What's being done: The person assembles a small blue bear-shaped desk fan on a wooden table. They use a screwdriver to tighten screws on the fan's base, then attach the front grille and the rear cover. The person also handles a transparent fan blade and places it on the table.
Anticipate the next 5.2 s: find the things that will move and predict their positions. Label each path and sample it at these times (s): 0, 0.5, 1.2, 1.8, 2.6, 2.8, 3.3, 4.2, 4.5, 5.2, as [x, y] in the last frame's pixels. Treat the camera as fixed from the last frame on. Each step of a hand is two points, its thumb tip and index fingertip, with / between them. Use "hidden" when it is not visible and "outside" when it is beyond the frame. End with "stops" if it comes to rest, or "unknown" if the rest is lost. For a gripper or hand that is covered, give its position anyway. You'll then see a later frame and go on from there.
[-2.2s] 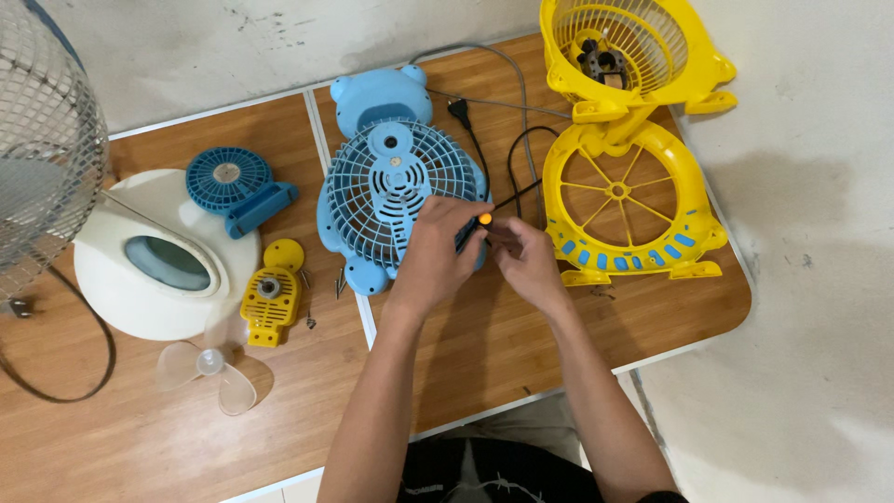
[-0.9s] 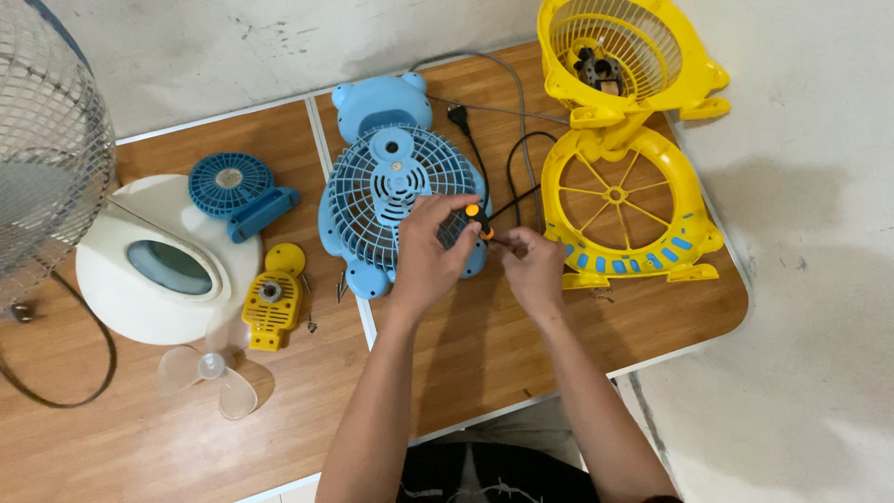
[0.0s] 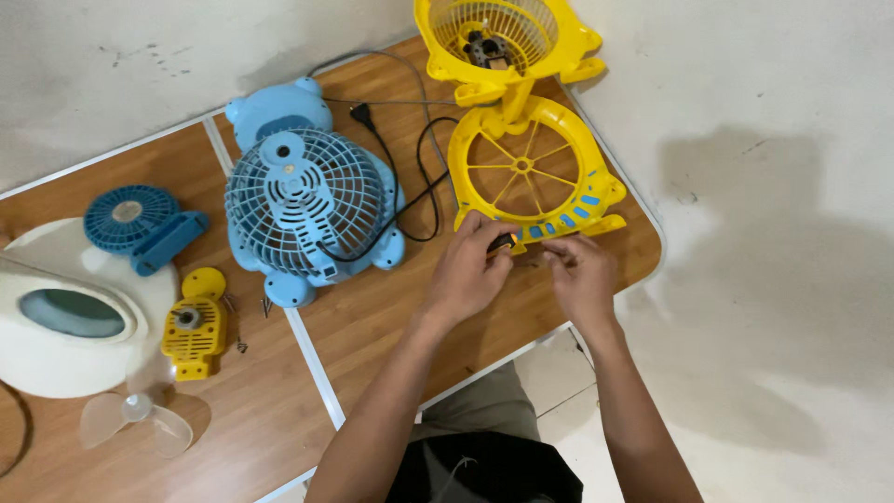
orange and black screwdriver: [500, 243] [522, 255] [497, 240] [362, 226] [255, 297] [256, 306] [266, 309] [273, 305] [263, 304] [232, 289]
left hand: [506, 254]/[513, 231] [525, 266]/[528, 245] [501, 251]/[504, 224] [375, 235]/[365, 203] [273, 301]/[250, 275] [272, 309]/[252, 284] [278, 315]/[263, 287] [282, 318]/[272, 293] [278, 315]/[269, 294] [249, 299]/[231, 279]
right hand: [549, 255]/[548, 243] [535, 268]/[544, 256] [519, 253]/[529, 246] [411, 258]/[410, 245] [280, 295]/[268, 282] [278, 303]/[266, 292] [276, 303]/[276, 291] [266, 309]/[269, 297] [264, 301]/[266, 291] [228, 291]/[229, 272]

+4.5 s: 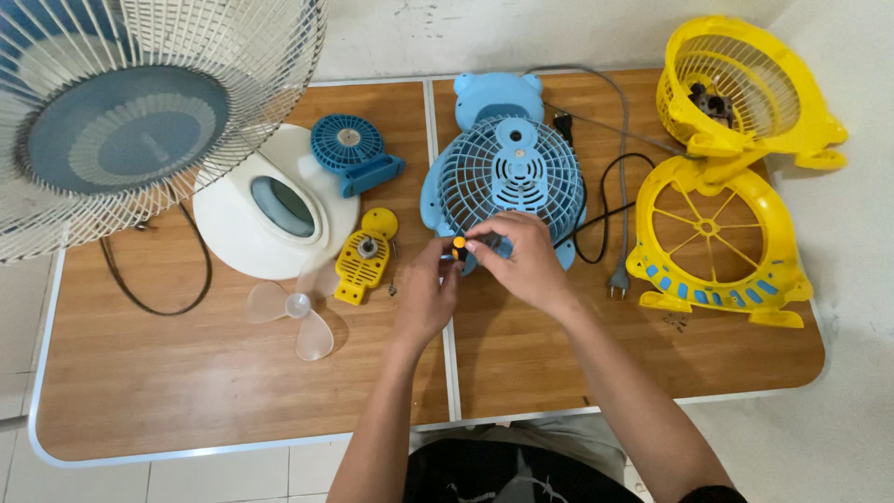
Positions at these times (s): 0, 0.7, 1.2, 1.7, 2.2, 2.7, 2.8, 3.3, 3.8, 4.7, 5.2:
orange and black screwdriver: [458, 249] [442, 227] [443, 231] [444, 232] [422, 217] [438, 194] [440, 194] [446, 209] [435, 228] [445, 232] [452, 236]
blue bear fan rear housing with domed grille: [507, 179] [507, 179] [507, 179] [507, 179] [507, 179] [505, 179] [505, 178] [512, 196] [518, 217] [529, 219] [528, 220]
left hand: [460, 263]/[461, 243] [440, 241]/[435, 219] [437, 246]/[441, 220] [437, 248]/[441, 222] [427, 227]/[417, 214] [448, 205]/[439, 193] [449, 207]/[441, 196] [456, 224]/[448, 211] [446, 241]/[437, 230] [450, 242]/[440, 223] [456, 248]/[447, 228]
right hand: [468, 245]/[470, 238] [447, 226]/[451, 210] [443, 233]/[448, 219] [443, 233]/[448, 223] [453, 227]/[455, 219] [523, 210]/[561, 167] [524, 214]/[560, 171] [534, 234]/[568, 190] [544, 243]/[569, 210] [460, 233]/[457, 220] [454, 237]/[457, 227]

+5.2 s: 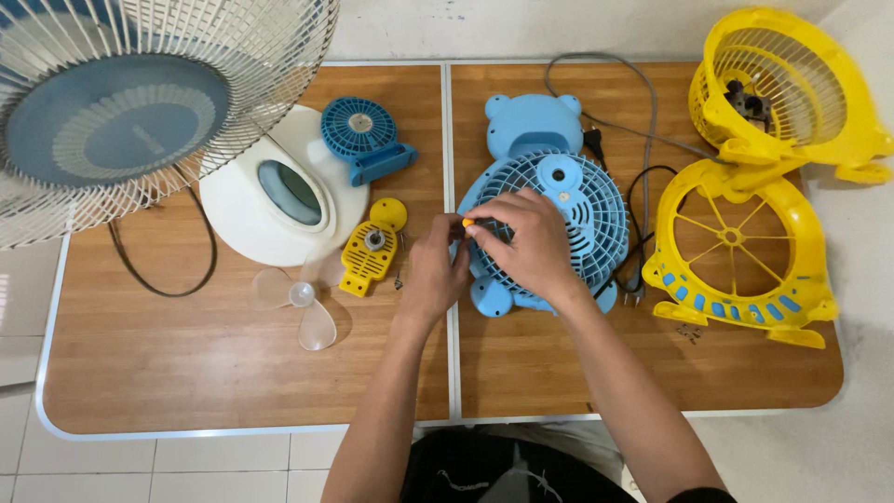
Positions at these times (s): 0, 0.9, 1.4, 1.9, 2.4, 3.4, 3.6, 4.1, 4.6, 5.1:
orange and black screwdriver: [465, 228] [424, 235] [403, 294] [404, 297] [386, 301] stops
blue bear fan rear housing with domed grille: [546, 217] [543, 216] [539, 214] [539, 214] [539, 214] [554, 189] [550, 186] [548, 177] [548, 172] [565, 148]
left hand: [469, 241]/[461, 220] [423, 254]/[419, 233] [383, 306]/[389, 287] [383, 314]/[390, 294] [474, 282]/[467, 247] [561, 242]/[490, 169] [553, 236]/[488, 160] [564, 228]/[494, 152] [567, 246]/[492, 157] [555, 244]/[497, 144]
right hand: [468, 231]/[472, 220] [461, 241]/[456, 221] [424, 305]/[416, 291] [420, 306]/[414, 288] [498, 281]/[495, 260] [580, 253]/[630, 201] [596, 249]/[633, 201] [604, 207]/[626, 181] [587, 211]/[619, 166] [608, 210]/[662, 154]

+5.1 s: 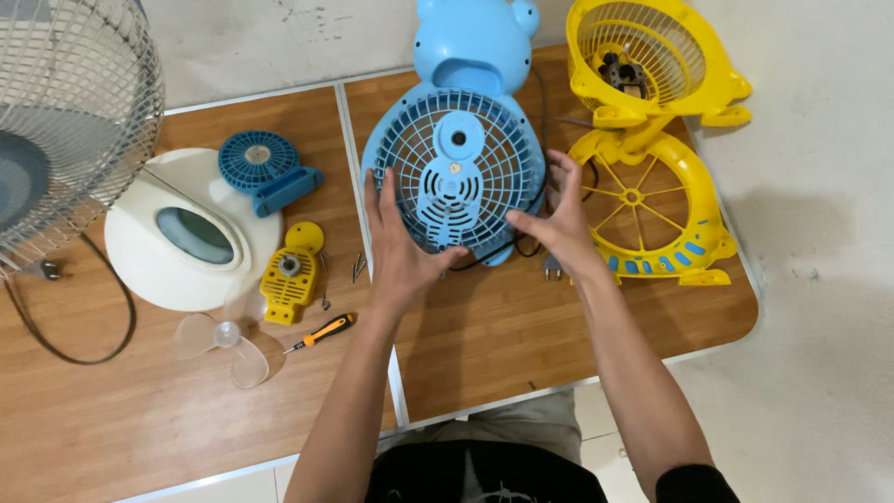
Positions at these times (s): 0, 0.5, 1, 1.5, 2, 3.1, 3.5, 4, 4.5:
blue bear fan rear housing with domed grille: [455, 161] [470, 157] [469, 163] [473, 166] [473, 159] [446, 145] [443, 140] [448, 141] [436, 143]
blue bear fan front cover with spokes: hidden hidden hidden hidden hidden [510, 144] [497, 141] [570, 134] [555, 134]
left hand: [466, 255]/[384, 170] [448, 256]/[376, 162] [445, 266]/[388, 186] [444, 265]/[387, 192] [445, 259]/[391, 185] [398, 204]/[378, 154] [487, 209]/[394, 137] [477, 208]/[402, 137] [452, 198]/[385, 128]
right hand: [508, 214]/[551, 150] [551, 210]/[569, 161] [547, 210]/[557, 157] [550, 214]/[562, 160] [553, 207]/[561, 153] [488, 225]/[504, 199] [474, 233]/[484, 204] [510, 232]/[525, 211] [521, 229]/[538, 193]

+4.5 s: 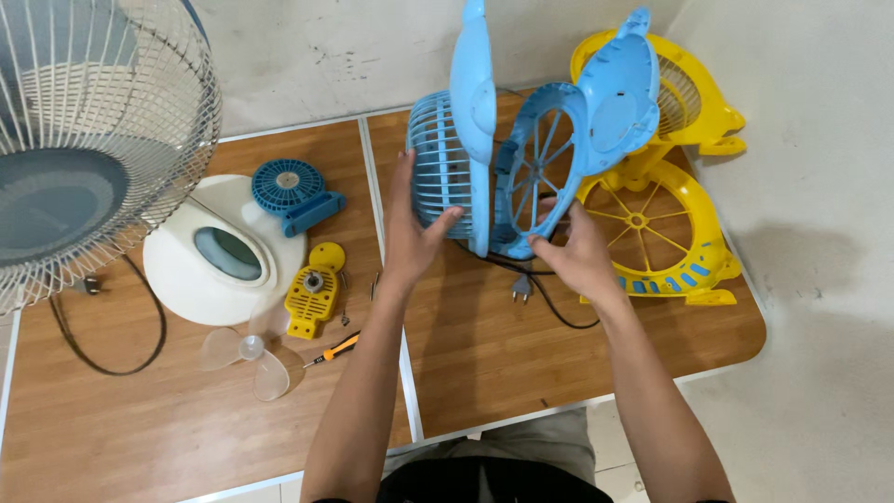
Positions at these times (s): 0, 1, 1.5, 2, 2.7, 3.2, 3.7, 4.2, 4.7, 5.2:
blue bear fan rear housing with domed grille: [453, 161] [439, 140] stops
blue bear fan front cover with spokes: [559, 154] [572, 150] [598, 129] [613, 121] [574, 143] [573, 142] [613, 35] [583, 21] [595, 11] [604, 19]
left hand: [466, 209]/[408, 148] [448, 217]/[402, 157] [461, 216]/[404, 160] [510, 231]/[494, 188] [546, 251]/[542, 203] [543, 207]/[543, 194] [583, 112]/[586, 101] [570, 93]/[570, 81] [548, 137]/[547, 122] [499, 177]/[500, 169]
right hand: [530, 239]/[544, 207] [566, 224]/[580, 205] [625, 212]/[641, 179] [677, 199]/[692, 157] [636, 212]/[655, 170] [654, 191]/[671, 148] [696, 110]/[731, 54] [680, 69]/[691, 38] [686, 71]/[695, 40] [688, 90]/[703, 59]

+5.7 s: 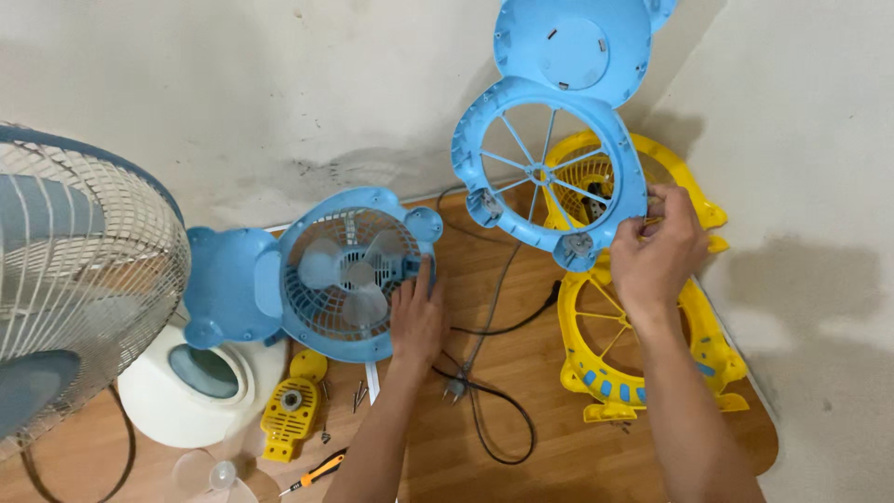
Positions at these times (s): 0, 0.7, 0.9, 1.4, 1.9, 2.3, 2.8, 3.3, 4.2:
blue bear fan rear housing with domed grille: [342, 275] [343, 254] [339, 250] [354, 242] [354, 242] [354, 242] [354, 242] [353, 249] [361, 262]
blue bear fan front cover with spokes: [548, 147] [518, 130] [500, 109] [511, 99] [504, 121] [488, 128] [489, 129] [486, 136] [486, 136]
left hand: [439, 308]/[440, 276] [423, 314]/[429, 292] [435, 293]/[433, 265] [483, 215]/[495, 178] [485, 213]/[495, 176] [476, 223]/[491, 188] [482, 228]/[491, 192] [407, 247]/[367, 214] [376, 276]/[368, 242]
right hand: [638, 217]/[647, 192] [614, 176]/[622, 150] [589, 163]/[600, 139] [586, 140]/[591, 123] [582, 146]/[585, 130] [568, 143]/[567, 131] [564, 153]/[590, 114] [449, 226]/[444, 192] [426, 218]/[432, 189]

